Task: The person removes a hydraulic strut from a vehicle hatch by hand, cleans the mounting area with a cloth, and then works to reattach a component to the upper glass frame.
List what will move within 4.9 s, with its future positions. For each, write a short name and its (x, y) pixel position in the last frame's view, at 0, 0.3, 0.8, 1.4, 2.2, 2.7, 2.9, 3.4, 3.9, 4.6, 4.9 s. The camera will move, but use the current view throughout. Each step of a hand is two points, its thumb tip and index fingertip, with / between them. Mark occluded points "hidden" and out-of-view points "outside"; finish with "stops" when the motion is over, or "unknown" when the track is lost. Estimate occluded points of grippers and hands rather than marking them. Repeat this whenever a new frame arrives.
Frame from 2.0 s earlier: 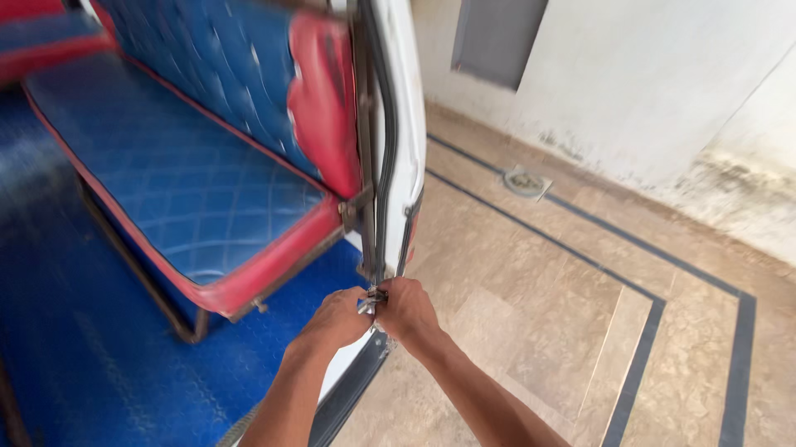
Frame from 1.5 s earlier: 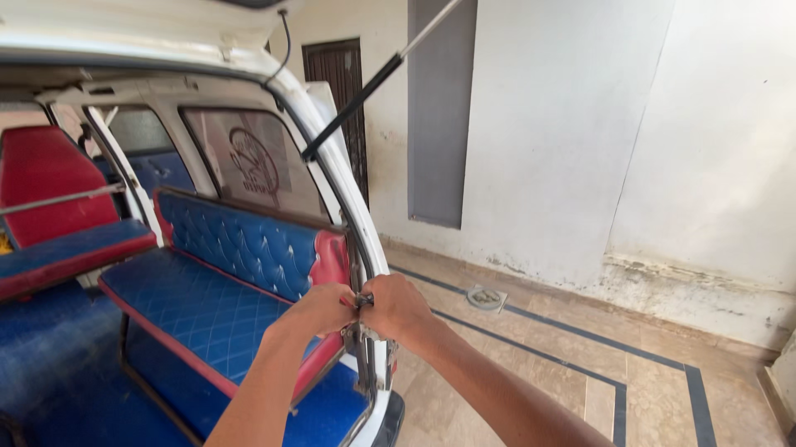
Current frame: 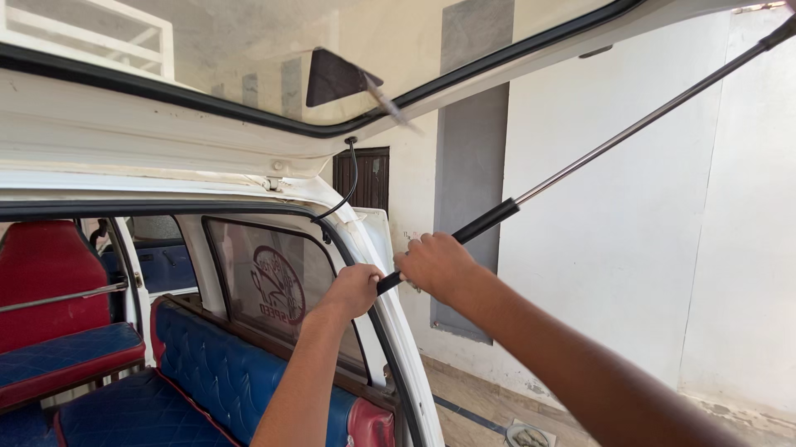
small grey cloth rag: (407, 278) hidden hidden hidden (428, 283) (439, 272) (444, 267) (456, 256) (440, 274) (476, 250) (432, 289)
left hand: (372, 279)/(382, 281) (362, 271)/(382, 274) (350, 272)/(361, 266) (345, 282)/(355, 305) (366, 248)/(388, 272) (378, 247)/(396, 261) (377, 247)/(386, 252) (401, 252)/(409, 299) (422, 251)/(428, 282) (425, 265)/(424, 284) (421, 258)/(421, 296)
right hand: (409, 278)/(414, 267) (426, 283)/(423, 268) (386, 292)/(371, 278) (369, 303)/(391, 289) (405, 298)/(422, 281) (378, 314)/(400, 295) (381, 307)/(405, 288) (447, 264)/(462, 248) (431, 278)/(454, 259) (466, 252)/(490, 234) (423, 295)/(447, 268)

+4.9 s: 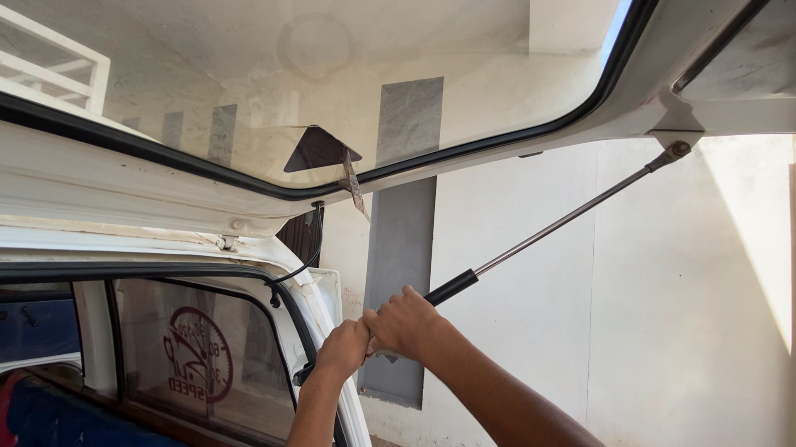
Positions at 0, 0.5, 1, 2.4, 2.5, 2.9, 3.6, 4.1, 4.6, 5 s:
small grey cloth rag: (377, 350) (472, 286) (481, 287) (602, 224) (622, 212) (659, 188) (573, 232) (653, 190) (571, 261) (550, 289)
left hand: (364, 317)/(363, 356) (369, 317)/(369, 355) (459, 272)/(450, 278) (550, 204)/(553, 256) (555, 204)/(554, 256) (555, 215)/(553, 264) (523, 217)/(521, 260) (528, 230)/(530, 271) (540, 213)/(539, 257) (532, 206)/(533, 252)
right hand: (368, 358)/(391, 328) (457, 287)/(473, 273) (475, 282)/(480, 261) (597, 213)/(599, 203) (617, 200)/(620, 189) (675, 183)/(664, 171) (570, 223)/(571, 213) (650, 184)/(644, 175) (564, 243)/(582, 245) (538, 274)/(562, 278)

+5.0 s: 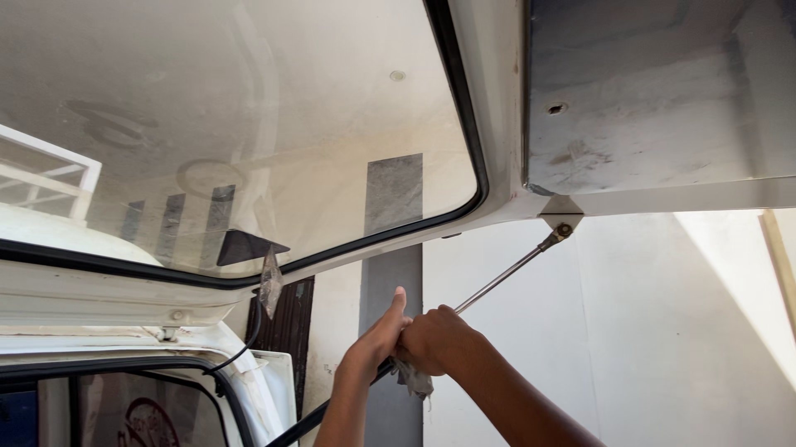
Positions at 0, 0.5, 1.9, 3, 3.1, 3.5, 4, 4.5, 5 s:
small grey cloth rag: (413, 375) hidden hidden (241, 396) (224, 377) (215, 319) (119, 294) (186, 327) (147, 323)
left hand: (401, 294)/(420, 334) (367, 313)/(379, 360) (264, 381)/(244, 398) (183, 387)/(179, 384) (162, 370)/(162, 364) (137, 354)/(122, 333) (81, 327)/(69, 325) (91, 338)/(69, 325) (111, 335)/(86, 306)
right hand: (399, 360)/(429, 362) (386, 367)/(389, 363) outside (246, 412)/(238, 398) (232, 395)/(221, 375) (232, 321)/(231, 301) (109, 333)/(90, 325) (197, 340)/(181, 324) (160, 338)/(149, 303)

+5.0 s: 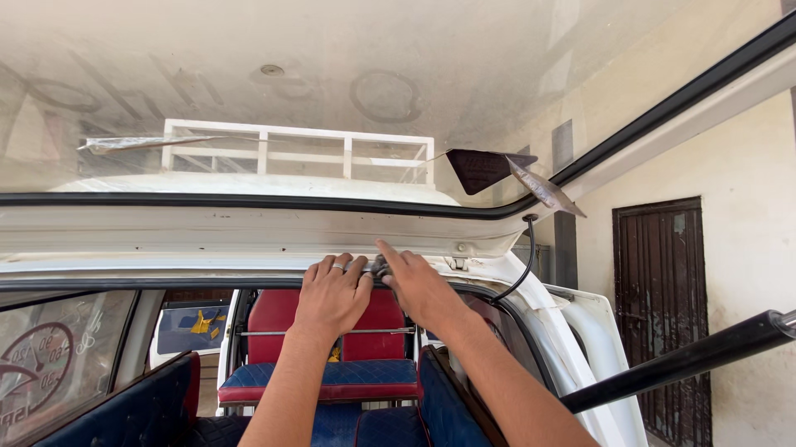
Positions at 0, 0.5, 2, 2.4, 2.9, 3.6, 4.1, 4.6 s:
small grey cloth rag: (379, 267) (470, 285) (408, 261) (421, 278) (281, 284) (287, 305) (291, 321) (271, 305)
left hand: (365, 276)/(359, 256) (385, 288)/(359, 262) (349, 317)/(339, 257) (305, 285)/(309, 278) (264, 297)/(268, 291) (174, 293)/(180, 294) (174, 299)/(183, 296) (127, 288)/(133, 288)
right hand: (389, 280)/(381, 251) (481, 298)/(471, 288) (425, 263)/(408, 255) (432, 287)/(422, 279) (295, 287)/(288, 283) (325, 279)/(326, 273) (290, 306)/(291, 289) (267, 306)/(266, 288)

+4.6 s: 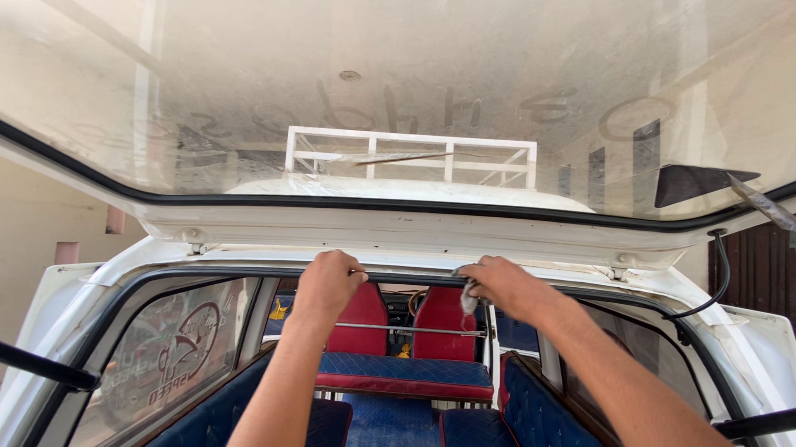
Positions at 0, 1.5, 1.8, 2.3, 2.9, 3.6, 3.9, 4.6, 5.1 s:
small grey cloth rag: (469, 296) (379, 292) (342, 286) (281, 275) hidden hidden hidden hidden (181, 285)
left hand: (362, 273)/(362, 274) (311, 279)/(312, 279) (288, 272)/(293, 273) (268, 282)/(284, 271) (258, 289)/(268, 272) (201, 298)/(215, 285) (156, 284)/(170, 282) (155, 303)/(161, 295) (155, 305)/(163, 295)
right hand: (470, 296)/(459, 280) (393, 287)/(394, 284) (366, 282)/(369, 281) (301, 278)/(296, 273) (318, 288)/(328, 276) (289, 281)/(294, 275) (252, 284)/(253, 279) (221, 281)/(214, 279) (201, 288)/(185, 285)

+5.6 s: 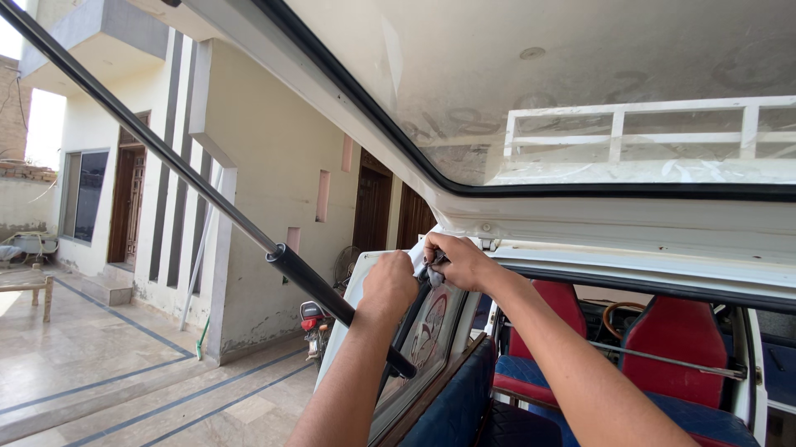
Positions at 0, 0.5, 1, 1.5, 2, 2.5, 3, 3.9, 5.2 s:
small grey cloth rag: (432, 268) (414, 272) (399, 296) (382, 325) (397, 357) (373, 345) (379, 374) (355, 344) (317, 326)
left hand: (402, 282)/(407, 275) (395, 273)/(396, 270) (382, 294)/(381, 280) (337, 317)/(325, 319) (342, 304)/(327, 317) (344, 309)/(331, 318) (324, 319)/(313, 323) (347, 302)/(321, 322) (273, 233)/(220, 258)
right hand: (434, 264)/(438, 256) (429, 270)/(418, 266) (379, 312)/(372, 306) (379, 336)/(359, 322) (391, 367)/(386, 333) (367, 370)/(373, 342) (381, 373)/(386, 360) (342, 357)/(350, 346) (314, 336)/(319, 322)

